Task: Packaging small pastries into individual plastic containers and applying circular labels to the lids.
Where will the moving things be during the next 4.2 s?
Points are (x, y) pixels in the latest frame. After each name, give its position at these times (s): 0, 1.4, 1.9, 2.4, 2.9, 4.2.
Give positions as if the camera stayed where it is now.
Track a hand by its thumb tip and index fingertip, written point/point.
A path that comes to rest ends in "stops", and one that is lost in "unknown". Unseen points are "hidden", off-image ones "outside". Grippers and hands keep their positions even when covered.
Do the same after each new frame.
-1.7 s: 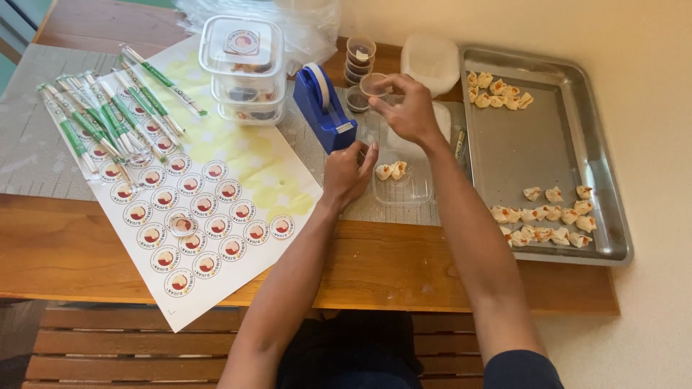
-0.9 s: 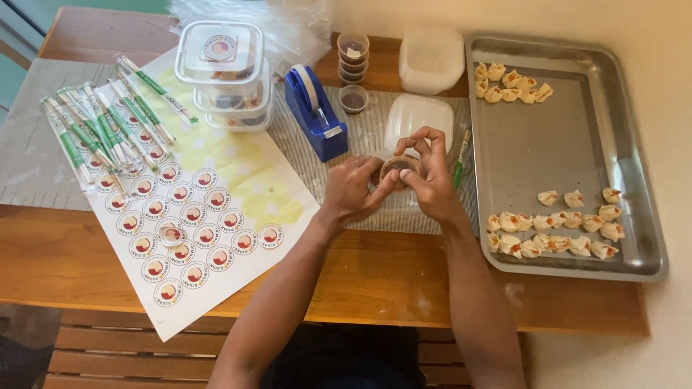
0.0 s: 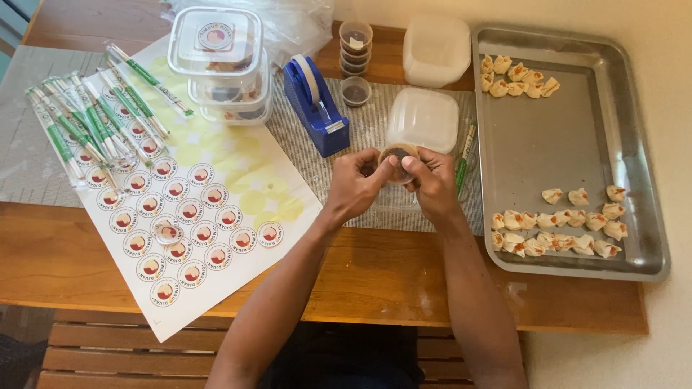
small cup of dark sauce: (398, 164) (401, 174) (395, 193) stops
left hand: (393, 159)/(390, 177) (393, 169)/(393, 177) (381, 154)/(377, 169) stops
right hand: (404, 159)/(399, 169) (405, 165)/(401, 163) (397, 173)/(396, 174) (393, 180)/(395, 179) (431, 132)/(423, 117) (429, 161)/(457, 76)

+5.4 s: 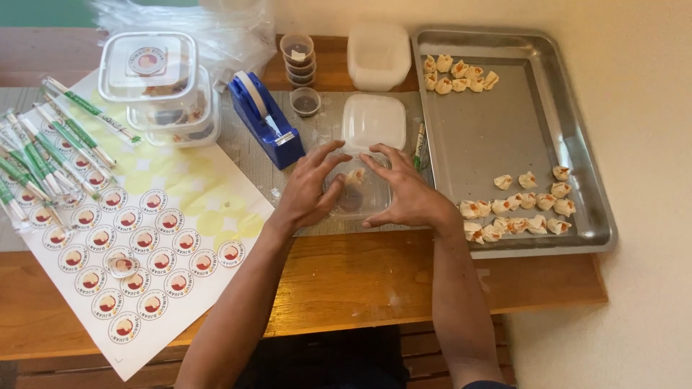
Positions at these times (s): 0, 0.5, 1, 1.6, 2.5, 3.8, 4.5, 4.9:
clear plastic lid: (360, 184) (361, 184) (362, 185) (361, 184) (347, 206) (341, 189) stops
strip of clear tape: hidden hidden hidden hidden hidden (276, 137) (267, 120) (277, 134)
left hand: (338, 177)/(352, 159) (361, 215)/(359, 161) (363, 218)/(358, 163) (362, 215)/(361, 163) (366, 238)/(348, 163) (286, 157)/(258, 128) (285, 151)/(270, 134) (284, 149)/(264, 125)
right hand: (362, 233)/(364, 157) (377, 215)/(374, 155) (380, 215)/(364, 167) (373, 213)/(366, 154) (339, 181)/(342, 159) (275, 128)/(282, 124) (270, 126)/(272, 130) (287, 145)/(287, 151)

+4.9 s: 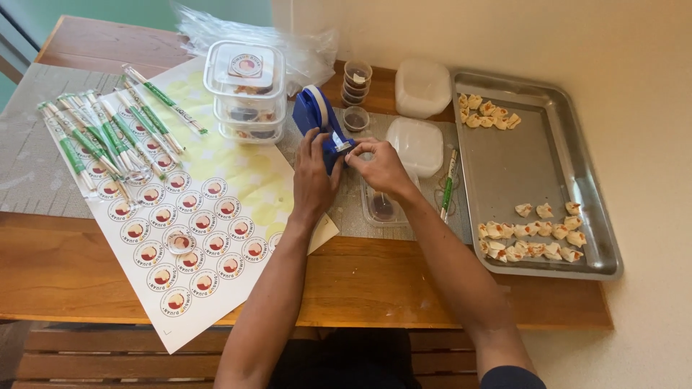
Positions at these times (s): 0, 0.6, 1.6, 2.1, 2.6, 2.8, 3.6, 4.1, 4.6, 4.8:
strip of clear tape: (341, 144) (357, 152) hidden hidden hidden hidden hidden hidden hidden hidden
left hand: (340, 158)/(328, 135) (339, 156)/(343, 149) (397, 210)/(383, 161) (398, 213)/(386, 164) (396, 213)/(388, 166) (395, 216)/(385, 168) (394, 216)/(374, 163) stops
right hand: (348, 154)/(346, 160) (353, 159)/(356, 167) (401, 174)/(398, 160) (395, 170)/(393, 164) (393, 172)/(393, 163) (393, 176)/(400, 146) (395, 181)/(392, 169) (395, 186)/(387, 178) (396, 180)/(390, 173) (396, 180)/(388, 172)

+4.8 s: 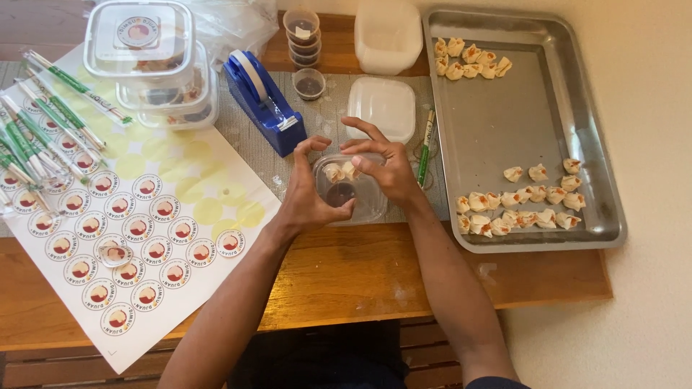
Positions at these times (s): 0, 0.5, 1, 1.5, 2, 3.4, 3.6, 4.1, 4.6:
strip of clear tape: hidden hidden hidden hidden hidden (278, 120) (289, 127) (308, 133) (322, 143)
left hand: (354, 205)/(322, 146) (353, 203)/(322, 147) (355, 204)/(326, 148) (354, 203)/(326, 147) (288, 149)/(262, 133) (294, 143)/(271, 124) (295, 143)/(270, 124) (294, 144)/(269, 124) (315, 164)/(310, 150)
right hand: (350, 162)/(340, 154) (348, 161)/(346, 159) (357, 150)/(344, 152) (356, 161)/(353, 161) (342, 162)/(343, 158) (286, 131)/(287, 134) (293, 141)/(292, 142) (310, 141)/(312, 143) (380, 177)/(377, 140)

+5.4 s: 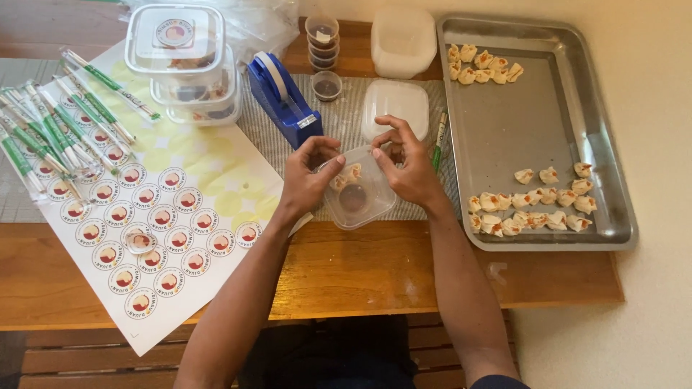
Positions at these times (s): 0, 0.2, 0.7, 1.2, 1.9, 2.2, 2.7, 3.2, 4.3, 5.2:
small cup of dark sauce: (353, 198) (365, 204) (369, 209) (366, 212) (361, 203) stops
clear plastic container with pastries: (358, 189) (365, 196) (368, 199) (364, 203) (356, 195) stops
clear plastic lid: (358, 187) (365, 194) (368, 197) (364, 201) (356, 193) stops
strip of clear tape: (358, 151) (357, 160) (352, 168) (351, 168) hidden hidden hidden hidden hidden hidden
left hand: (346, 161)/(341, 144) (349, 177)/(347, 157) (341, 186)/(342, 165) (344, 183)/(343, 166) (355, 187)/(354, 156) (359, 186)/(353, 155) (361, 186)/(354, 156) (361, 185)/(353, 156) (363, 192)/(354, 158) (362, 192)/(353, 159)
right hand: (378, 152)/(378, 118) (375, 154)/(374, 121) (372, 157)/(373, 124) (367, 161)/(368, 128) (368, 163)/(368, 128) (377, 146)/(365, 140) (362, 155)/(356, 143) (356, 161)/(356, 144) (362, 161)/(376, 118) (361, 162)/(374, 156)

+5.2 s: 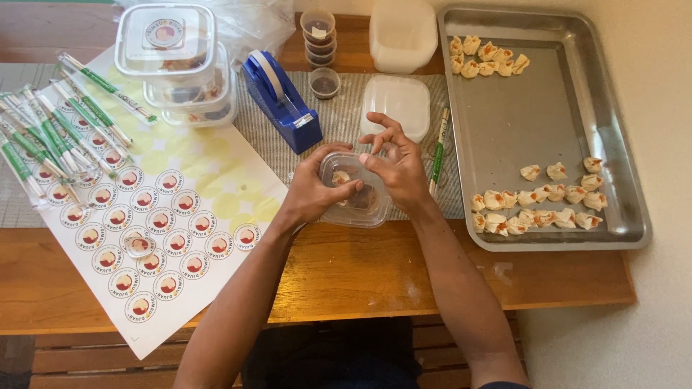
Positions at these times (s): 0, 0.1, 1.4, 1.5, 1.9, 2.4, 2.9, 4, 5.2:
clear plastic container with pastries: (356, 189) (355, 189) (354, 191) (354, 190) (354, 188) (354, 189) (363, 175) (358, 183) (358, 183)
clear plastic lid: (356, 187) (355, 187) (354, 189) (354, 188) (354, 186) (354, 186) (363, 173) (358, 179) (358, 179)
left hand: (362, 189)/(353, 157) (362, 188)/(353, 157) (362, 187)/(351, 153) (360, 186)/(351, 153) (360, 186)/(350, 151) (366, 189)/(350, 152) (363, 186)/(330, 120) (297, 138)/(280, 119) (308, 137)/(291, 119)
right hand: (361, 159)/(374, 153) (360, 161)/(368, 157) (358, 163)/(352, 157) (357, 161)/(354, 157) (365, 160)/(361, 145) (352, 161)/(351, 154) (373, 143)/(374, 144) (364, 139)/(366, 131) (293, 113)/(295, 121)

